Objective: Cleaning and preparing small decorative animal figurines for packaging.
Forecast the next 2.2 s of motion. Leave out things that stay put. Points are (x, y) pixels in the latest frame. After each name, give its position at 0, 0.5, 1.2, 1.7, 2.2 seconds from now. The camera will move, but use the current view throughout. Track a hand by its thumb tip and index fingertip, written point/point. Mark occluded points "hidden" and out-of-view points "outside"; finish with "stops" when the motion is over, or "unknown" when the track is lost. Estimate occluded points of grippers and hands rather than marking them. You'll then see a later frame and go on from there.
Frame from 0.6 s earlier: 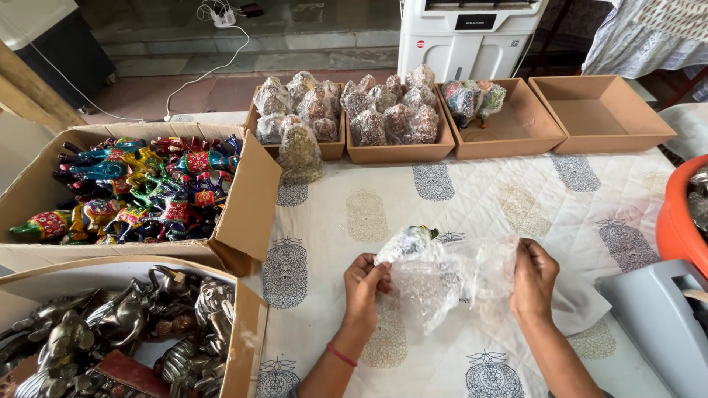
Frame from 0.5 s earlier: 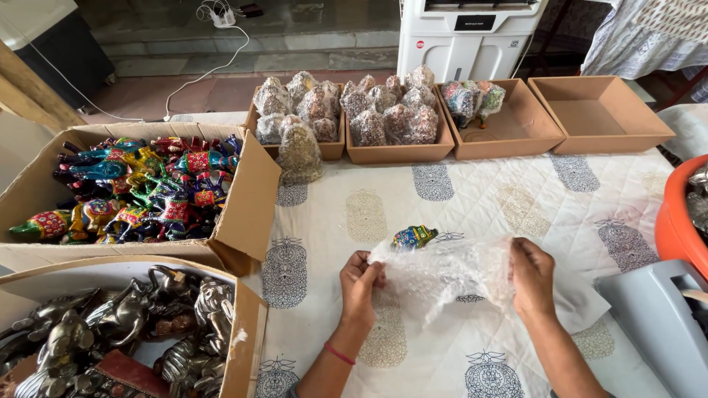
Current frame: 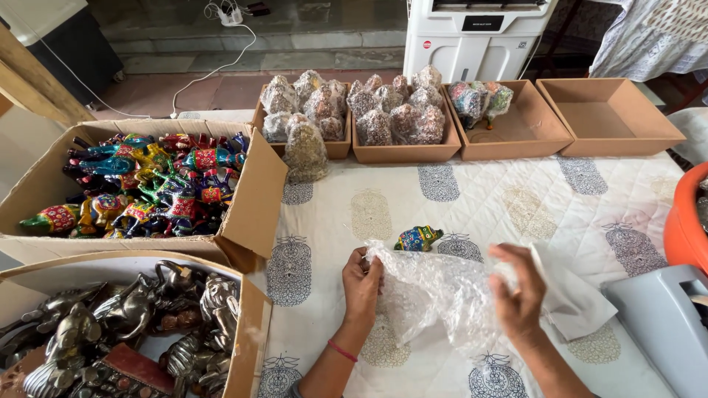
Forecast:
clear bubble wrap sheet: (440, 296) (429, 287) (456, 286) (448, 285) (373, 315)
left hand: (380, 257)/(377, 253) (388, 262)/(388, 251) (388, 282)/(395, 252) (367, 251)/(367, 242) (352, 241)/(355, 233)
right hand: (489, 274)/(488, 251) (455, 276)/(451, 271) (514, 250)/(501, 249) (512, 249)/(502, 249) (453, 351)/(431, 327)

